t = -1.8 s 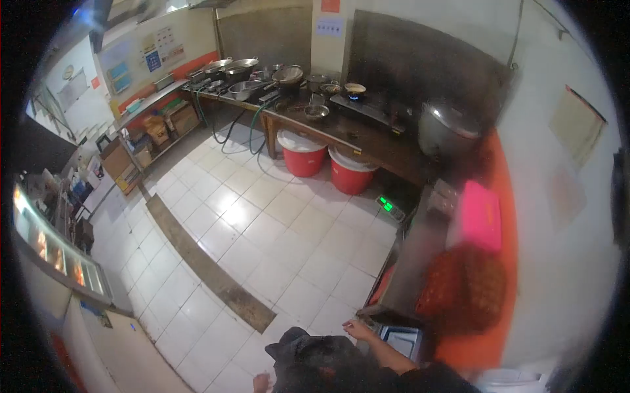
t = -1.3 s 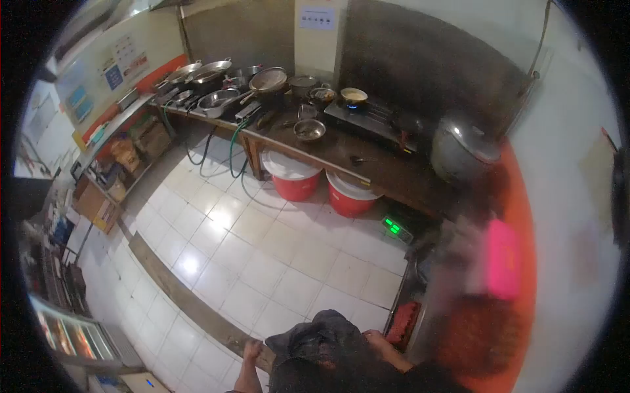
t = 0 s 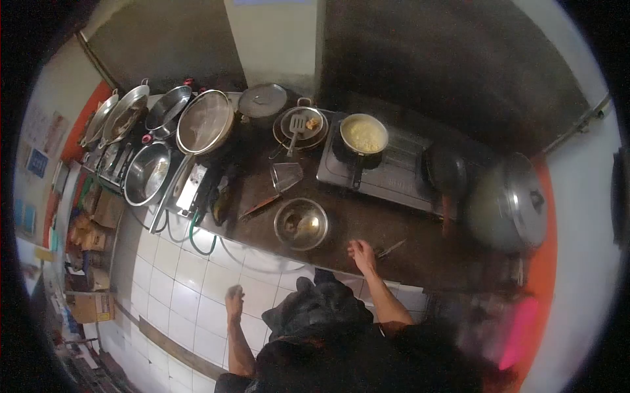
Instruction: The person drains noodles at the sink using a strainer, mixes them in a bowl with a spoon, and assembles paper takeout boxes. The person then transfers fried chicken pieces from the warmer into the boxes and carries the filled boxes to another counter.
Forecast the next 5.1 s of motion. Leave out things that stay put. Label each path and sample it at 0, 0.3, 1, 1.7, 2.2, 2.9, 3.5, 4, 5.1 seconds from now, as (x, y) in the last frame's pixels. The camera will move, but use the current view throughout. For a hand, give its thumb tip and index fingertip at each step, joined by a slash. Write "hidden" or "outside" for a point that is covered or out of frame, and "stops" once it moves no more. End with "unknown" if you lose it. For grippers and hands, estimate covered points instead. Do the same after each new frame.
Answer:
saucepan with black handle: (363, 136) (363, 136) (363, 136) (362, 136) (362, 142) (245, 235) (130, 328) (101, 362) hidden
mesh noodle strainer with wooden handle: (285, 177) (285, 177) (285, 177) (287, 176) (261, 188) (176, 337) outside outside hidden
portion of yellow noodles: (363, 137) (363, 137) (363, 137) (362, 136) (362, 141) (240, 240) (129, 332) (101, 365) hidden
left hand: (240, 290)/(241, 288) (259, 297)/(261, 298) (257, 282)/(255, 282) (257, 201)/(261, 207) (238, 225)/(240, 229) (188, 371)/(192, 370) outside outside unknown
right hand: (353, 241)/(350, 243) (349, 218)/(348, 220) (342, 195)/(354, 195) (362, 158)/(349, 164) (361, 166)/(352, 175) (248, 302)/(252, 318) (128, 358)/(138, 366) (99, 374)/(104, 377) unknown

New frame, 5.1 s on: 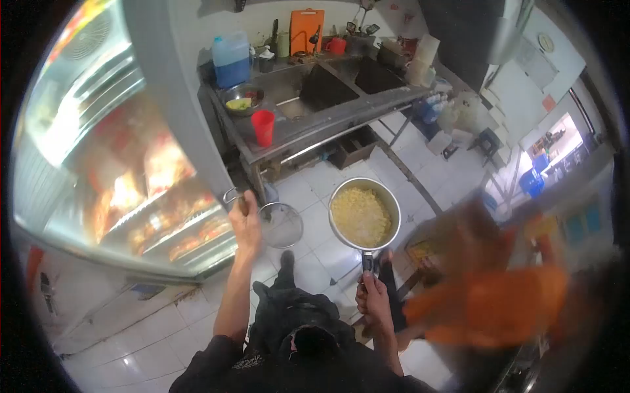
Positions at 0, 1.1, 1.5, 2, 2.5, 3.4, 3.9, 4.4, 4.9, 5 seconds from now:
saucepan with black handle: (364, 214) (346, 51) (332, 51) (320, 55) (345, 60) (335, 75) (336, 78) (332, 85) stops
mesh noodle strainer with wooden handle: (280, 225) (332, 58) (324, 58) (314, 61) (315, 58) (310, 63) (308, 73) (303, 77) (303, 70) (303, 69)
portion of yellow noodles: (360, 216) (343, 54) (326, 57) (314, 63) (315, 60) (309, 65) (306, 74) (303, 78) (302, 71) (302, 70)
left hand: (249, 193)/(252, 206) (321, 38)/(319, 47) (312, 40)/(311, 47) (298, 46)/(299, 53) (296, 45)/(298, 52) (286, 53)/(289, 57) (283, 62)/(284, 66) (284, 66)/(281, 68) (281, 58)/(283, 64) (281, 58)/(282, 64)
right hand: (368, 273)/(362, 284) (359, 68)/(361, 77) (346, 68)/(350, 71) (338, 74)/(343, 74) (349, 75)/(350, 83) (343, 88)/(342, 97) (345, 92)/(344, 99) (344, 97)/(343, 105) (340, 101)/(340, 108) (339, 101)/(339, 109)

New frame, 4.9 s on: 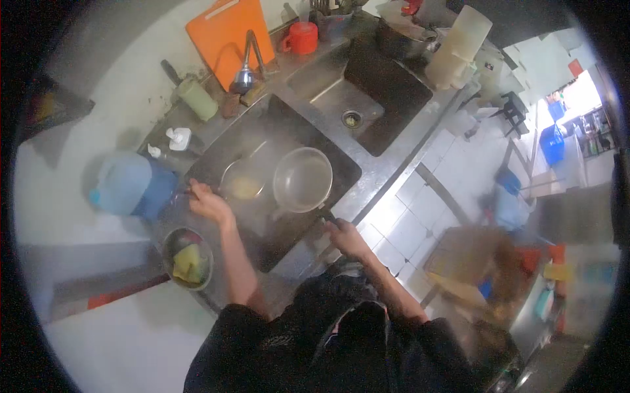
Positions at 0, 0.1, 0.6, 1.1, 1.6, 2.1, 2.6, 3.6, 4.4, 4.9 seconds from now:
saucepan with black handle: (302, 181) (303, 181) (264, 175) (388, 263) (416, 383) outside outside outside outside outside
mesh noodle strainer with wooden handle: (243, 181) (242, 180) (273, 175) (393, 293) outside outside outside outside outside outside
portion of yellow noodles: (243, 187) (241, 186) (265, 171) (395, 295) outside outside outside outside outside outside
left hand: (193, 185)/(204, 189) (191, 188)/(202, 191) (210, 181)/(215, 174) (363, 315)/(369, 283) outside outside outside outside outside outside
right hand: (328, 226)/(330, 225) (327, 226)/(329, 225) (303, 231)/(304, 228) (366, 341)/(360, 335) outside outside outside outside outside outside

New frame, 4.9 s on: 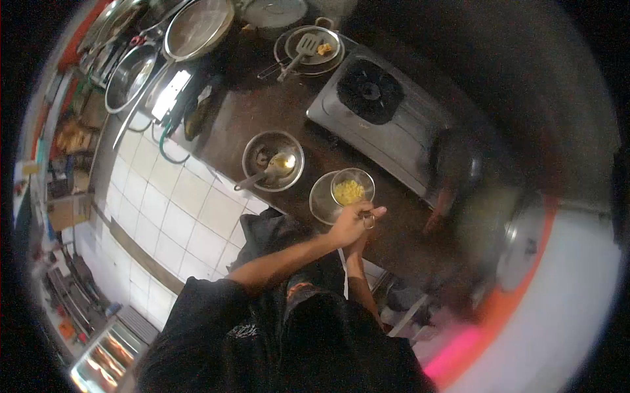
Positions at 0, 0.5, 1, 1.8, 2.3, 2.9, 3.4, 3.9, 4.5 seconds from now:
mesh noodle strainer with wooden handle: (352, 189) (336, 192) (318, 198) (253, 173) (264, 178) (289, 188) (333, 197) (327, 193) (327, 193)
steel mixing bowl: (273, 161) (273, 161) (273, 161) (258, 170) (261, 164) (271, 161) stops
large metal spoon: (269, 171) (269, 171) (267, 172) (253, 181) (250, 187) (254, 184) (257, 187) (261, 189) (294, 178)
portion of yellow noodles: (348, 193) (346, 196) (344, 202) (280, 169) (271, 161) stops
left hand: (379, 220)/(377, 216) (278, 195)/(265, 180) (242, 184)/(237, 187) (240, 190)/(234, 192) (234, 192)/(232, 193) (238, 192)/(234, 193) (243, 196)/(241, 203) (246, 203)/(249, 206) (255, 188)/(250, 189)
right hand: (352, 219)/(358, 212) (359, 207)/(362, 209) (352, 203)/(357, 204) (242, 141)/(242, 136) (257, 134)/(263, 124) (317, 141)/(330, 135) (371, 186)/(378, 185) (345, 198)/(355, 195) (287, 192)/(291, 188)

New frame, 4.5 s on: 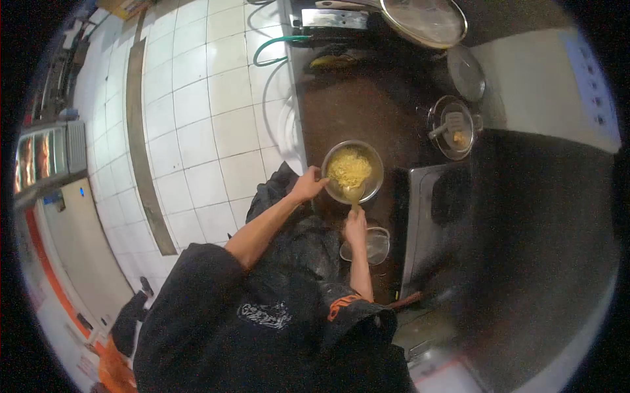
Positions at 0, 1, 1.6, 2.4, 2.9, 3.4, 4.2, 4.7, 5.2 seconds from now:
steel mixing bowl: (352, 172) (352, 155) (355, 174) (352, 175) (354, 178) stops
large metal spoon: (353, 197) (344, 175) (352, 186) (360, 202) (362, 180) (364, 202) (354, 201) (365, 197) (359, 207)
portion of yellow noodles: (349, 170) (348, 156) (351, 178) (351, 177) (350, 179) (351, 187) stops
left hand: (327, 181)/(318, 173) (331, 173)/(323, 161) (331, 183)/(323, 175) (326, 183)/(320, 176) (326, 185)/(320, 175) (327, 185)/(322, 178) stops
right hand: (350, 213)/(351, 209) (353, 196)/(356, 187) (354, 205)/(357, 196) (364, 218)/(366, 209) (366, 202)/(368, 197) (366, 214)/(366, 208) (362, 217)/(364, 209) (367, 213)/(368, 207) (364, 225)/(366, 216)

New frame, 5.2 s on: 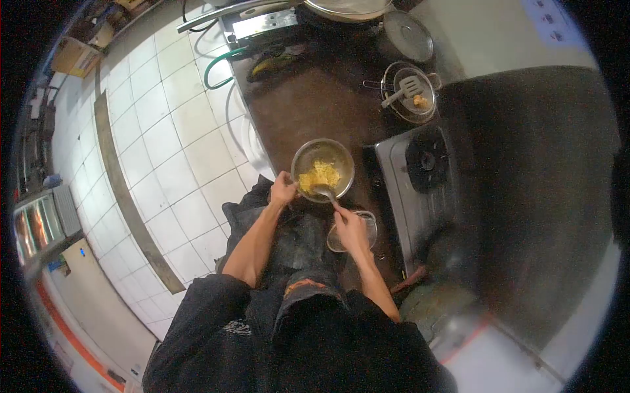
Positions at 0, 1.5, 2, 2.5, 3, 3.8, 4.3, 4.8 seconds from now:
steel mixing bowl: (322, 170) (324, 169) (325, 167) (322, 166) (323, 165) (318, 159) (312, 165) (308, 160)
large metal spoon: (328, 194) (348, 167) (336, 168) (339, 159) (331, 180) (311, 164) (316, 176) (333, 159)
portion of yellow noodles: (320, 177) (317, 173) (321, 171) (319, 169) (312, 169) (311, 162) (308, 166) (306, 160)
left hand: (297, 184)/(290, 179) (295, 180)/(289, 173) (300, 180)/(294, 174) (296, 179)/(289, 172) (297, 175)/(294, 170) (290, 164)/(285, 156) (284, 171)/(279, 164) (282, 173)/(276, 165)
right hand: (337, 210)/(338, 202) (345, 180)/(345, 175) (338, 189)/(338, 184) (338, 170)/(340, 165) (328, 194)/(330, 188) (321, 178)/(323, 172) (330, 192)/(329, 185) (340, 176)/(339, 169)

